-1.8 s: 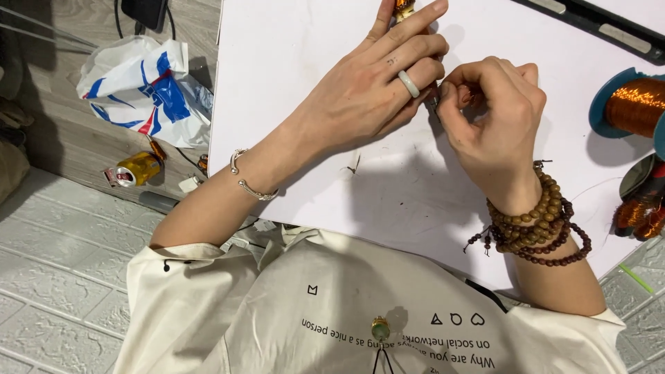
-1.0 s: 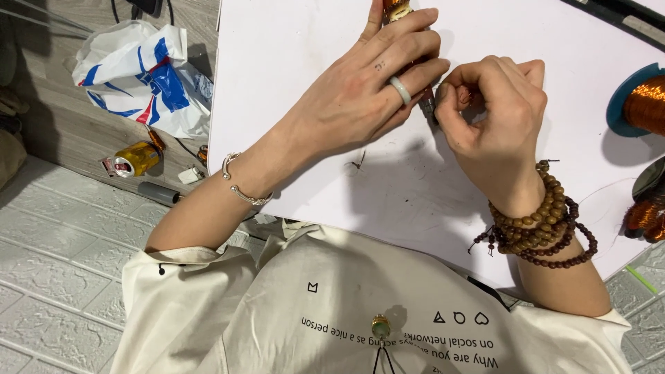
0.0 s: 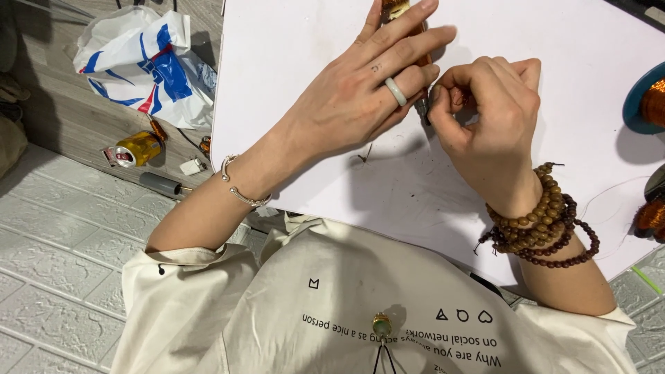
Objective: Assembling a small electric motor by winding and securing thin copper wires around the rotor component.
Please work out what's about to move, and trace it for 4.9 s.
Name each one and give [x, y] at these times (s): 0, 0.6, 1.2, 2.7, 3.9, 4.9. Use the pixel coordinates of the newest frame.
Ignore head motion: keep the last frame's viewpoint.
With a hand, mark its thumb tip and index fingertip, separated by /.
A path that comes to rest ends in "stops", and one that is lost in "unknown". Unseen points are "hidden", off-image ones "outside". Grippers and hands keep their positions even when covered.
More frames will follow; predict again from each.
copper-wound rotor shaft: [408, 50] [411, 45] [410, 49] [392, 53] [382, 60] [376, 65]
thin copper wire strand: [433, 88] [432, 87] [430, 86] [422, 89] [410, 98] [408, 103]
left hand: [420, 94]/[438, 69] [423, 92]/[438, 70] [402, 99]/[428, 73] [409, 93]/[417, 74] [396, 103]/[408, 81] [391, 107]/[400, 84]
right hand: [440, 85]/[439, 90] [437, 84]/[436, 90] [436, 82]/[435, 90] [425, 88]/[427, 93] [409, 96]/[409, 100] [414, 96]/[413, 102]

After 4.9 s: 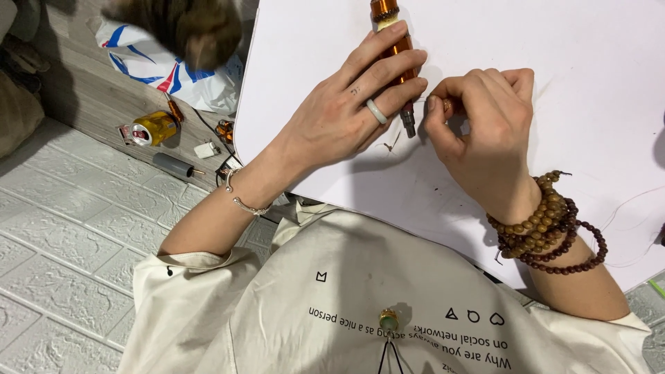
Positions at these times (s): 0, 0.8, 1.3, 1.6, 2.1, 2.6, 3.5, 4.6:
copper-wound rotor shaft: [396, 58] [384, 65] [383, 65] [391, 71] [382, 76] [377, 83] [430, 67] [453, 48]
thin copper wire strand: [428, 100] [438, 102] [463, 102] [427, 108] [411, 114] [523, 145] [566, 155] [596, 150]
left hand: [409, 103]/[420, 80] [394, 105]/[410, 83] [389, 105]/[406, 84] [391, 109]/[409, 87] [392, 112]/[406, 95] [389, 111]/[399, 101] [426, 97]/[467, 70] [454, 90]/[497, 59]
right hand: [435, 92]/[434, 99] [447, 115]/[460, 85] [503, 102]/[510, 101] [471, 173]/[475, 86] [410, 119]/[410, 94] [405, 123]/[405, 120] [456, 111]/[451, 113] [479, 91]/[481, 92]

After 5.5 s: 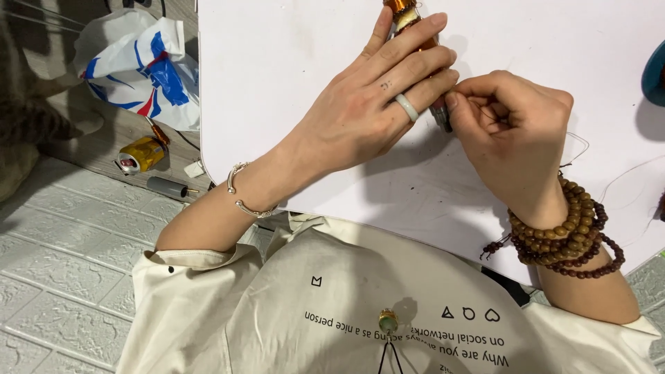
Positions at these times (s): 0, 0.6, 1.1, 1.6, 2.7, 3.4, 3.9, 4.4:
left hand: [439, 93]/[457, 68] [437, 93]/[455, 70] [443, 97]/[458, 67] [426, 100]/[453, 72] [426, 96]/[455, 74] [432, 97]/[452, 73] [424, 96]/[453, 79] [431, 102]/[448, 77]
right hand: [454, 93]/[456, 95] [452, 93]/[454, 95] [450, 94]/[451, 96] [449, 95]/[450, 97] [453, 95]/[454, 97] [450, 97]/[451, 99] [447, 98]/[447, 102] [442, 98]/[443, 100]

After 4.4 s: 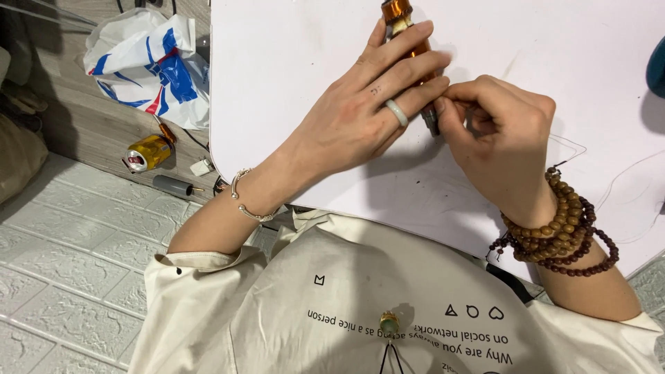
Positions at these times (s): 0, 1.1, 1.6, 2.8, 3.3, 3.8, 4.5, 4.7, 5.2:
copper-wound rotor shaft: [414, 62] [402, 68] [400, 67] [397, 70] [395, 76] [437, 123] [374, 79] stops
thin copper wire strand: [575, 145] [559, 140] [554, 141] [547, 136] hidden hidden [517, 138] stops
left hand: [430, 102]/[447, 78] [409, 105]/[426, 94] [409, 109]/[425, 92] [410, 108]/[423, 89] [400, 121]/[415, 95] [436, 150]/[458, 129] [387, 110]/[399, 89] [388, 108]/[396, 93] [391, 118]/[395, 97]
right hand: [441, 98]/[442, 100] [435, 101]/[434, 102] [433, 101]/[432, 102] [430, 104]/[429, 105] [421, 114]/[425, 110] [461, 154]/[459, 152] [409, 107]/[406, 110] [409, 104]/[405, 109] [405, 112]/[405, 110]

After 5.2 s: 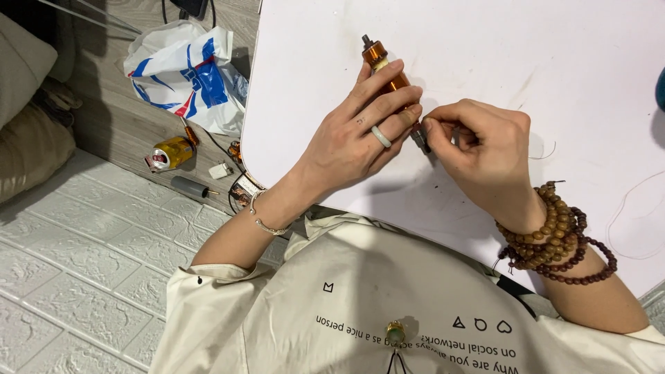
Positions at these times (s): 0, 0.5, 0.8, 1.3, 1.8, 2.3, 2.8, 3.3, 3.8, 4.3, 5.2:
copper-wound rotor shaft: [397, 93] [396, 90] [393, 92] [388, 93] [386, 95] [383, 100] [383, 103] [379, 107] [377, 107] [374, 109] [368, 112]
thin copper wire strand: [541, 157] [542, 154] [537, 155] [531, 159] [528, 159] [525, 158] [524, 159] [515, 164] [512, 165] [405, 130] [398, 135]
left hand: [414, 129]/[420, 109] [414, 127]/[418, 112] [406, 129]/[422, 105] [407, 128]/[415, 111] [405, 132]/[409, 116] [399, 132]/[414, 110] [395, 131]/[410, 113] [393, 135]/[411, 118] [396, 142]/[399, 127] [391, 141]/[403, 120] [388, 146]/[397, 123]
right hand: [429, 124]/[429, 122] [430, 119]/[429, 120] [425, 123]/[425, 120] [424, 124]/[421, 124] [421, 123]/[420, 125] [417, 128]/[416, 127] [416, 133]/[413, 131] [412, 135]/[411, 132] [412, 138]/[409, 136] [410, 137]/[408, 134] [404, 141]/[402, 140]

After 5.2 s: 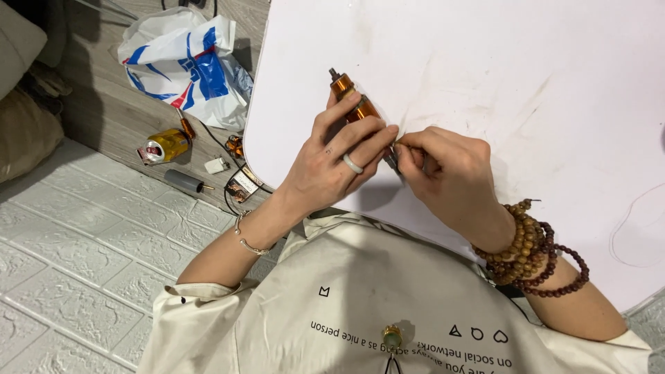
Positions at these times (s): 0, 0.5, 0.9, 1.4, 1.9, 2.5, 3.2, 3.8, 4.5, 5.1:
copper-wound rotor shaft: [365, 117] [362, 124] [363, 123] [363, 126] [360, 143] [375, 120] [368, 121] [366, 122] [360, 126] [363, 129]
thin copper wire strand: [396, 143] [391, 147] [392, 144] [395, 147] [393, 161] [413, 132] [409, 126] [406, 128] [397, 137] [398, 140]
left hand: [385, 152]/[394, 130] [380, 155]/[387, 139] [380, 154]/[385, 141] [378, 157]/[386, 140] [370, 162]/[381, 145] [394, 139]/[403, 120] [399, 138]/[399, 122] [398, 134]/[398, 127] [391, 138]/[389, 142] [388, 142]/[387, 148]
right hand: [402, 149]/[400, 149] [401, 151]/[398, 152] [401, 149]/[398, 150] [404, 151]/[401, 152] [402, 163]/[399, 168] [420, 133]/[418, 135] [418, 125]/[415, 128] [415, 127]/[413, 130] [408, 131]/[404, 138] [408, 137]/[406, 141]

